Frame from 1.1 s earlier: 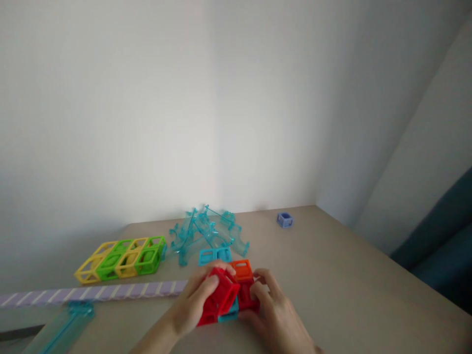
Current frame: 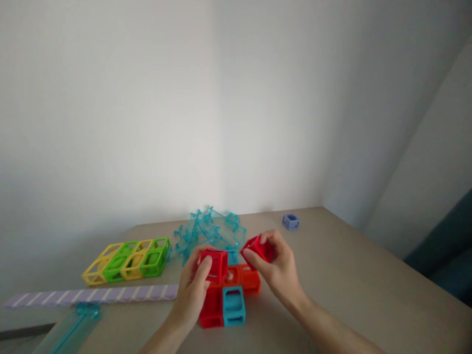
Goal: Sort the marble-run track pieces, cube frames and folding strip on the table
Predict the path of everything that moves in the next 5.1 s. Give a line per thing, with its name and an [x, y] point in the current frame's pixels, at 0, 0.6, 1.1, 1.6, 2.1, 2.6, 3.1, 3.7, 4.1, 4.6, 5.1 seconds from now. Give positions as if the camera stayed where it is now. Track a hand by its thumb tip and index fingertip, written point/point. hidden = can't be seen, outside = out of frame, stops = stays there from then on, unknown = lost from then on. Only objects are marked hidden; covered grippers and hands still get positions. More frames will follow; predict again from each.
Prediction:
red cube frame: [212, 267] [213, 267] [211, 272] [207, 268] [201, 264] [204, 266] [199, 266] [201, 283] [201, 283] [203, 278] [220, 278]
red cube frame: [256, 252] [235, 258] [230, 259] [228, 258] [215, 247] [220, 251] [213, 249] [222, 276] [222, 277] [219, 264] [242, 269]
red cube frame: [212, 309] [212, 309] [212, 309] [212, 309] [212, 311] [205, 333] [214, 311] [211, 318] [205, 341] [260, 289] [260, 254]
light blue cube frame: [234, 306] [234, 306] [234, 306] [234, 306] [228, 317] hidden hidden [238, 294] [233, 303] stops
row of orange cube frames: [235, 278] [235, 278] [235, 278] [235, 278] [235, 278] [234, 274] [243, 268] stops
left hand: [211, 258]/[214, 255] [216, 259]/[211, 258] [225, 270]/[214, 262] [223, 267]/[216, 246] [202, 246]/[209, 246] [208, 252]/[212, 250] [201, 252]/[207, 250] [206, 269]/[212, 263] [205, 269]/[214, 263] [205, 261]/[217, 259] [212, 275]/[227, 257]
right hand: [250, 253]/[264, 251] [242, 272]/[235, 257] [239, 276]/[238, 257] [237, 274]/[242, 247] [216, 324]/[216, 315] [210, 338]/[215, 343] [222, 316]/[223, 326] [212, 330]/[218, 338] [207, 348]/outside [259, 285]/[255, 286] [262, 249]/[265, 234]

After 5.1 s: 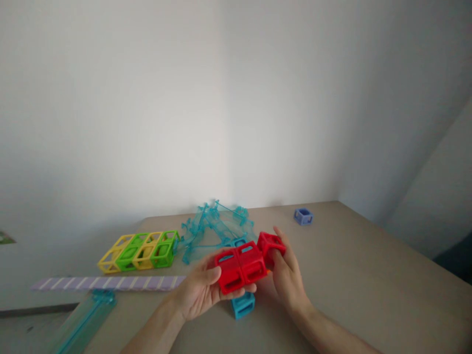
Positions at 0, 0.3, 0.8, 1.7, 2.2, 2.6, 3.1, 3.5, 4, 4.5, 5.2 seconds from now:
red cube frame: [229, 272] [226, 270] [218, 269] [214, 283] [215, 331] [219, 331] [220, 329] [225, 292] [232, 286] [238, 281] [237, 277]
red cube frame: [251, 264] [248, 259] [240, 256] [231, 262] [228, 302] [230, 296] [231, 297] [217, 263] [219, 261] [237, 258] [239, 256]
red cube frame: [271, 249] [267, 245] [260, 242] [249, 245] [243, 270] [240, 265] [241, 265] [207, 236] [207, 238] [236, 231] [241, 230]
left hand: [220, 268]/[235, 250] [219, 271]/[232, 249] [209, 269]/[227, 249] [212, 264]/[232, 252] [223, 273]/[250, 279] [223, 263]/[249, 287] [225, 265]/[250, 279] [205, 246]/[221, 244] [210, 248]/[218, 236] [234, 268]/[234, 251] [231, 263]/[234, 254]
right hand: [273, 243]/[275, 228] [272, 251]/[272, 228] [266, 262]/[267, 232] [259, 267]/[252, 245] [247, 292]/[238, 253] [247, 286]/[238, 249] [248, 287]/[238, 255] [254, 281]/[247, 244] [241, 292]/[238, 253] [245, 269]/[239, 255] [250, 269]/[248, 257]

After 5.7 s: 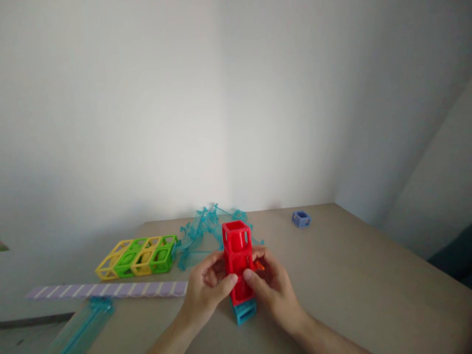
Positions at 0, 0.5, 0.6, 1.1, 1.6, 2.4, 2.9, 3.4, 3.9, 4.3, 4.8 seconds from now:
red cube frame: [241, 291] [241, 290] [241, 293] [241, 291] [294, 251] [327, 269] stops
red cube frame: [239, 266] [239, 267] [238, 267] [239, 268] [287, 233] [313, 252] stops
red cube frame: [237, 239] [236, 238] [236, 238] [236, 239] [280, 213] [300, 237] stops
light blue cube frame: [245, 311] [245, 311] [245, 311] [245, 311] [244, 306] [230, 310] [228, 309] [228, 312] [246, 307] [247, 290] [242, 325]
row of orange cube frames: [257, 265] [257, 265] [257, 265] [257, 265] [257, 265] [257, 265] [245, 274] [247, 269] [245, 273] stops
left hand: [236, 275]/[236, 258] [236, 278]/[238, 257] [236, 278]/[237, 257] [235, 280]/[234, 256] [243, 303]/[254, 296] [236, 288]/[231, 308] [222, 279]/[237, 275] [225, 283]/[247, 284] [227, 280]/[242, 287] [235, 316]/[245, 265] [245, 338]/[255, 307]
right hand: [246, 271]/[248, 265] [246, 275]/[257, 264] [245, 276]/[258, 265] [245, 278]/[259, 268] [292, 236]/[299, 237] [279, 274]/[275, 252] [259, 281]/[252, 257] [234, 327]/[232, 312] [252, 327]/[254, 324] [248, 307]/[251, 293] [249, 249]/[255, 256]

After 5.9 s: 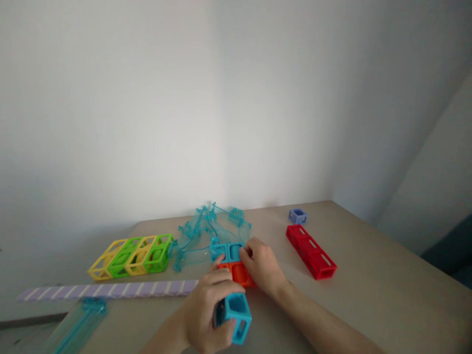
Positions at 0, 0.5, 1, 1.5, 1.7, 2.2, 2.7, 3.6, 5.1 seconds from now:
light blue cube frame: [233, 317] [231, 313] [232, 312] [232, 311] [232, 310] [220, 274] [216, 273] [223, 278] [220, 309]
light blue cube frame: [235, 253] [232, 251] [232, 245] [228, 247] [231, 244] [245, 258] [239, 262] [242, 264] [247, 316]
light blue cube frame: [219, 253] [219, 253] [219, 253] [219, 253] [219, 253] hidden hidden hidden [235, 261]
left hand: [236, 328]/[246, 301] [233, 318]/[244, 293] [233, 319]/[245, 290] [233, 319]/[246, 291] [234, 319]/[245, 290] [217, 281]/[220, 253] [219, 276]/[219, 255] [231, 284]/[229, 254] [231, 319]/[247, 287]
right hand: [244, 248]/[246, 259] [240, 248]/[244, 259] [236, 254]/[243, 257] [238, 257]/[236, 258] [237, 253]/[239, 257] [254, 264]/[254, 260] [246, 271]/[250, 259] [244, 282]/[243, 238] [236, 262]/[239, 261]

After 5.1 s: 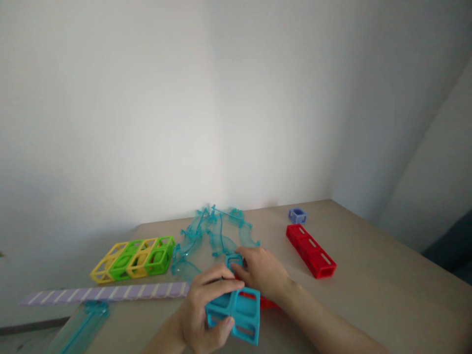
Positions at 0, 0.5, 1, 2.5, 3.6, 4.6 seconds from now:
light blue cube frame: [221, 309] [221, 307] [221, 308] [216, 275] [221, 298] [196, 295]
light blue cube frame: [247, 316] [247, 312] [247, 313] [228, 256] [224, 268] [198, 261]
light blue cube frame: [235, 262] [227, 256] [220, 259] [241, 237] [227, 243] [199, 235]
row of orange cube frames: [264, 300] [264, 300] [264, 300] [264, 300] [264, 300] [247, 291]
left hand: [232, 318]/[246, 287] [231, 316]/[247, 285] [233, 320]/[247, 287] [215, 259]/[215, 248] [219, 262]/[226, 258] [190, 246]/[213, 250]
right hand: [237, 262]/[239, 261] [238, 263]/[237, 259] [231, 272]/[221, 260] [252, 240]/[250, 233] [239, 251]/[235, 228] [235, 278]/[225, 255]

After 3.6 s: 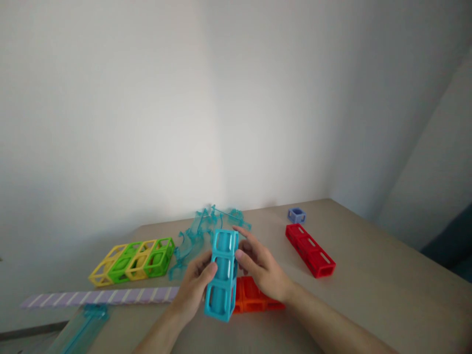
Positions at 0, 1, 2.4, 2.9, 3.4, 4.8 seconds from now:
light blue cube frame: [220, 300] [195, 297] [231, 278] [267, 235] [278, 240] [287, 265]
light blue cube frame: [223, 269] [197, 262] [218, 260] [266, 214] [272, 227] [280, 249]
light blue cube frame: [226, 244] [197, 236] [204, 242] [264, 194] [265, 215] [273, 235]
left hand: [218, 263]/[225, 259] [188, 247]/[212, 251] [215, 275]/[220, 257] [241, 300]/[249, 288] [241, 301]/[249, 291] [239, 300]/[247, 294]
right hand: [238, 252]/[234, 229] [234, 279]/[224, 256] [230, 285]/[229, 246] [271, 230]/[273, 212] [277, 232]/[277, 223] [303, 244]/[296, 238]

